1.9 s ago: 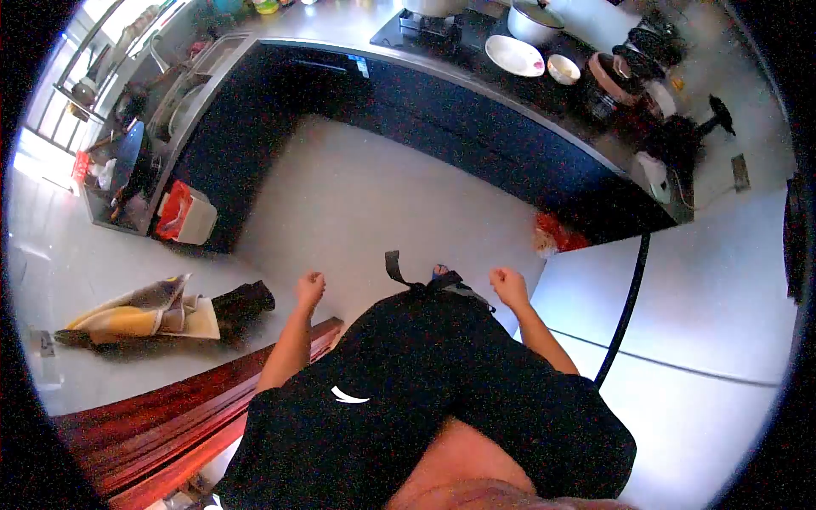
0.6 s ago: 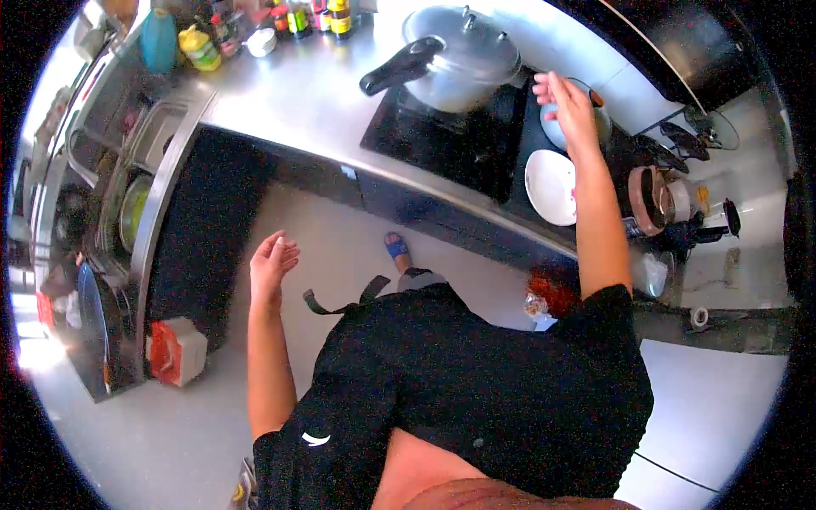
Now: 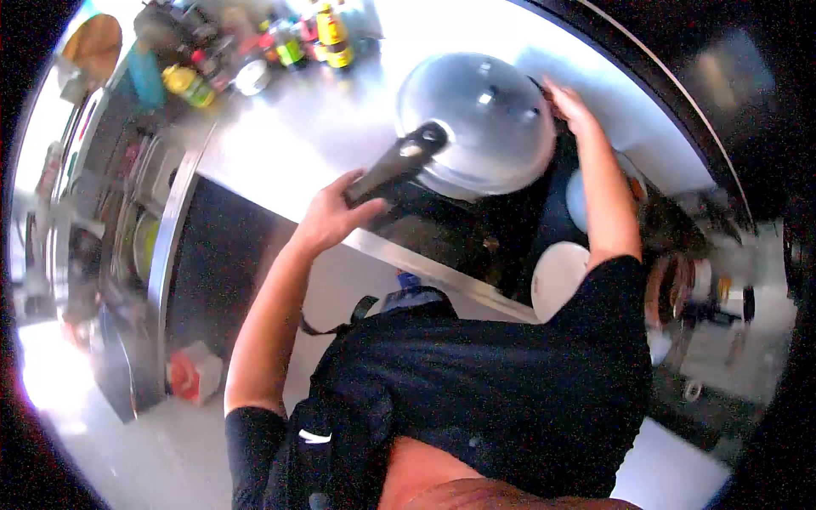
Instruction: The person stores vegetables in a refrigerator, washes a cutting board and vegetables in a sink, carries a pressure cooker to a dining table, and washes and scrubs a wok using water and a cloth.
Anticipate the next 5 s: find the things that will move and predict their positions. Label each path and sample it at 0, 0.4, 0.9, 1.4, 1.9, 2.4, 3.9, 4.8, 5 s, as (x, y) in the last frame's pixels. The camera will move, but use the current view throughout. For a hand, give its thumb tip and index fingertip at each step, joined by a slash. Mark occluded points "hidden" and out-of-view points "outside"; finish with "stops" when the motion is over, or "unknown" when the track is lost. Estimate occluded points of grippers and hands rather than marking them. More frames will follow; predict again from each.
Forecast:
silver pressure cooker with black handle: (472, 125) (504, 135) (517, 133) (432, 140) (327, 263) (385, 381) (345, 479) outside outside
left hand: (380, 204)/(362, 174) (418, 212)/(414, 199) (428, 234)/(429, 217) (401, 283)/(396, 265) (406, 342)/(393, 336) (482, 418)/(465, 416) (438, 484)/(430, 480) outside outside
right hand: (544, 78)/(540, 89) (567, 85)/(560, 92) (577, 62)/(567, 67) (457, 25)/(451, 37) (270, 178)/(276, 181) (306, 330)/(311, 324) (277, 457)/(278, 450) (280, 506)/(276, 496) (277, 505)/(275, 497)

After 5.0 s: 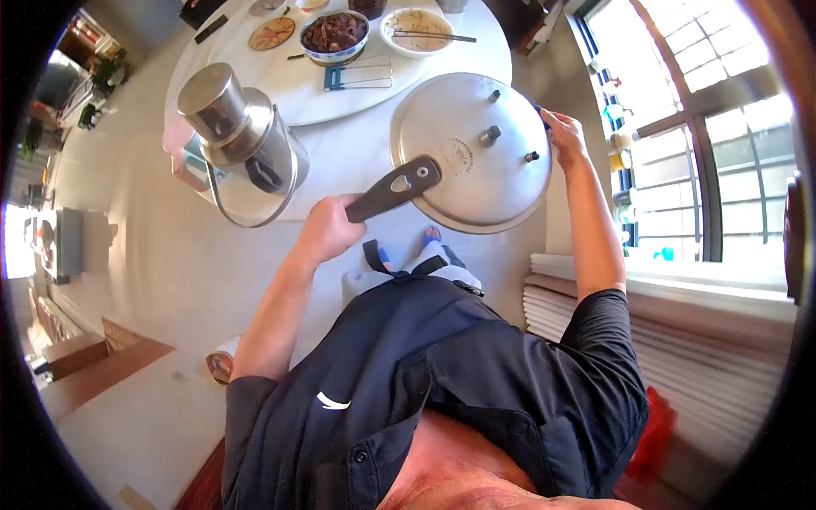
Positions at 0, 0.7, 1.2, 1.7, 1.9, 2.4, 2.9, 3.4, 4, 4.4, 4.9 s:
silver pressure cooker with black handle: (468, 153) (474, 110) (484, 100) (478, 96) (467, 98) (460, 103) (467, 97) (498, 88) (537, 90) (544, 83) (541, 67)
left hand: (361, 220)/(367, 197) (397, 169)/(399, 152) (411, 157)/(408, 142) (407, 153)/(407, 140) (397, 153)/(396, 140) (391, 155)/(391, 143) (405, 149)/(398, 133) (441, 140)/(433, 127) (502, 134)/(491, 128) (520, 120)/(505, 113) (516, 95)/(500, 83)
right hand: (542, 110)/(540, 114) (525, 76)/(523, 81) (529, 69)/(527, 74) (522, 63)/(520, 67) (513, 64)/(511, 68) (507, 69)/(506, 74) (526, 76)/(520, 88) (521, 127)/(512, 131) (580, 106)/(568, 111) (593, 64)/(581, 67) (547, 32)/(536, 30)

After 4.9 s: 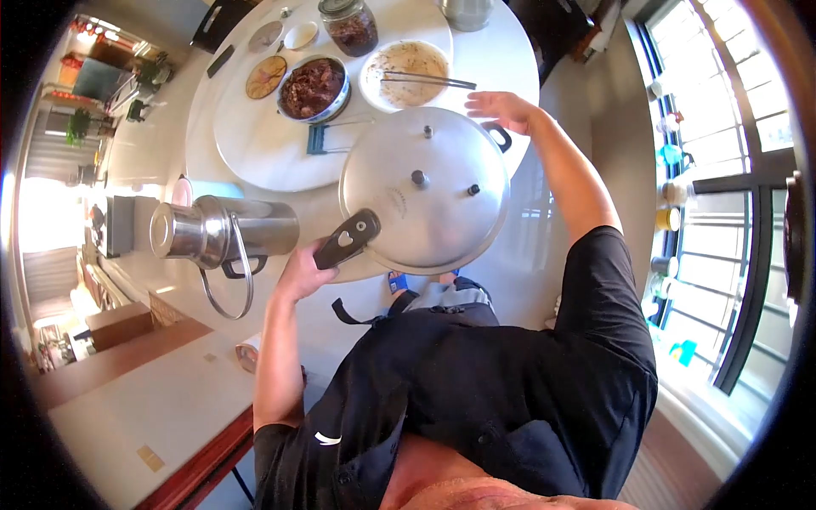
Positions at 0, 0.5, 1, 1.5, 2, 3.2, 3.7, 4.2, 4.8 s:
silver pressure cooker with black handle: (423, 190) (403, 162) (436, 187) (438, 243) (464, 279) (467, 285) (476, 336) (465, 336) (463, 277)
left hand: (335, 269)/(334, 241) (317, 243)/(321, 211) (354, 257)/(352, 239) (368, 304)/(363, 300) (387, 304)/(390, 307) (418, 288)/(416, 292) (457, 282)/(456, 276) (465, 269)/(464, 261) (433, 274)/(430, 255)
right hand: (477, 104)/(469, 97) (449, 80)/(440, 66) (526, 164)/(521, 155) (425, 328)/(418, 311) (388, 313)/(381, 310) (400, 294)/(402, 287) (441, 287)/(439, 282) (449, 270)/(446, 267) (416, 264)/(411, 261)

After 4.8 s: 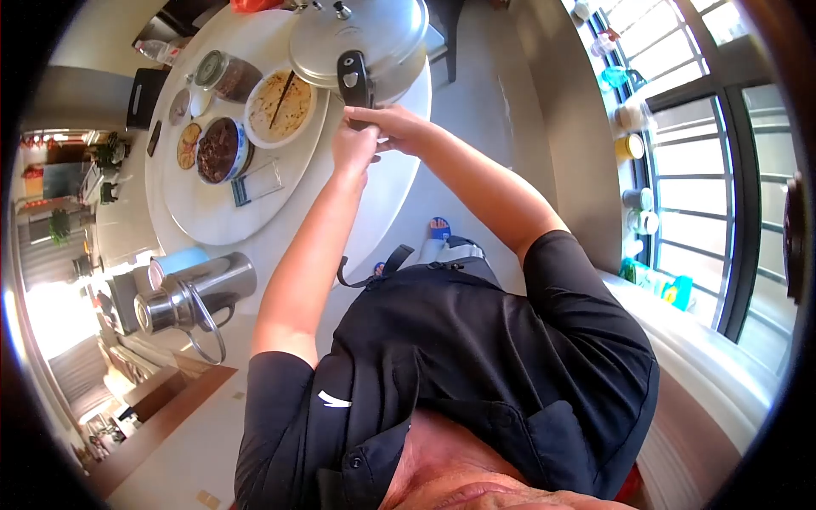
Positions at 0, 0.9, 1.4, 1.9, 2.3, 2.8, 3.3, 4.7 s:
silver pressure cooker with black handle: (358, 45) (338, 105) (330, 122) stops
left hand: (377, 127)/(372, 118) (377, 325)/(386, 328) (397, 337)/(404, 341) (401, 357)/(407, 356) (414, 367)/(418, 367) (399, 364)/(402, 361) (419, 335)/(427, 329) (393, 296)/(387, 288)
right hand: (349, 111)/(352, 125) (442, 74)/(443, 87) (461, 157)/(456, 173) (397, 280)/(411, 276) (408, 260)/(421, 260) (423, 265)/(430, 258) (353, 239)/(358, 229) (307, 364)/(303, 358)

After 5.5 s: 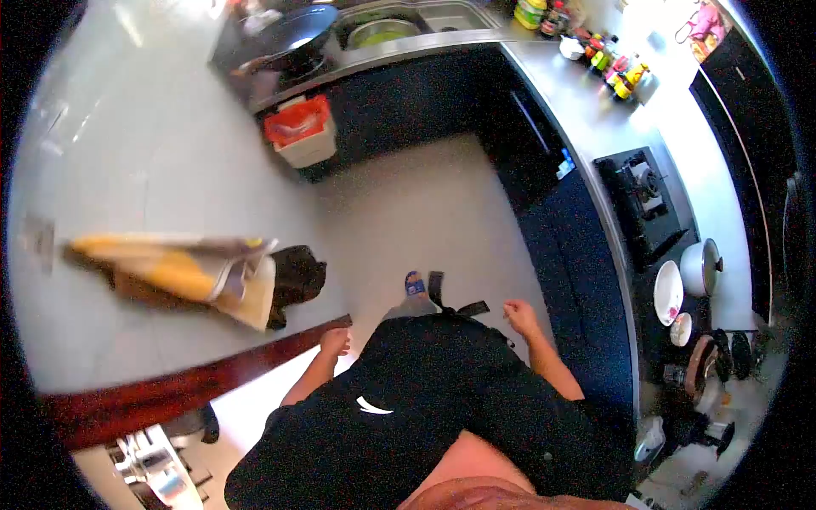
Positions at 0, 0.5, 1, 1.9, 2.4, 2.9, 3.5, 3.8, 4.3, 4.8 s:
black wok with wooden handles: (291, 38) (291, 38) (291, 38) (297, 33) (300, 43) (338, 32) (469, 34) (482, 34) (481, 34) (476, 52)
left hand: (345, 326)/(349, 332) (311, 233)/(315, 237) (254, 141)/(263, 148) (201, 100)/(218, 97) (203, 71)/(229, 74) (217, 40)/(244, 42) (378, 33)/(375, 38) (393, 34)/(388, 40) (394, 41)/(390, 46) (398, 39)/(397, 44)
right hand: (507, 306)/(507, 304) (506, 221)/(504, 220) (469, 119)/(467, 121) outside outside outside (542, 27)/(538, 34) (550, 24)/(546, 34) (549, 21)/(546, 31) outside

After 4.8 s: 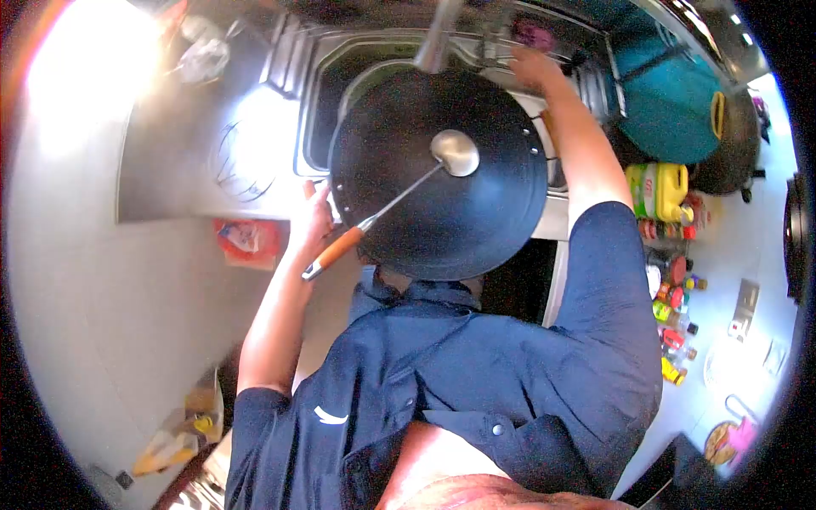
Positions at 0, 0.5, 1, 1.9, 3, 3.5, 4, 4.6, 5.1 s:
black wok with wooden handles: (437, 175) (429, 179) (440, 174) (440, 168) (439, 172) (444, 160) (440, 166) (432, 165) (441, 161)
metal ladle with wooden handle: (395, 201) (395, 201) (395, 201) (395, 201) (495, 243) (494, 216) (508, 222) (487, 208) (488, 189)
steel sink faucet: (440, 36) (428, 43) (513, 64) (501, 64) stops
left hand: (325, 185)/(325, 192) (326, 185)/(330, 189) (333, 179)/(334, 186) (331, 170)/(334, 185) (345, 173)/(340, 169) (351, 159)/(346, 155) (334, 162)/(331, 180) (323, 166)/(319, 171) (336, 159)/(331, 166)
right hand: (512, 67)/(513, 57) (465, 11)/(443, 19) (545, 35)/(508, 51) (510, 113)/(519, 113) (501, 290)/(509, 278) (507, 279)/(515, 266) (526, 280)/(528, 267) (512, 272)/(518, 257) (571, 133)/(567, 115)

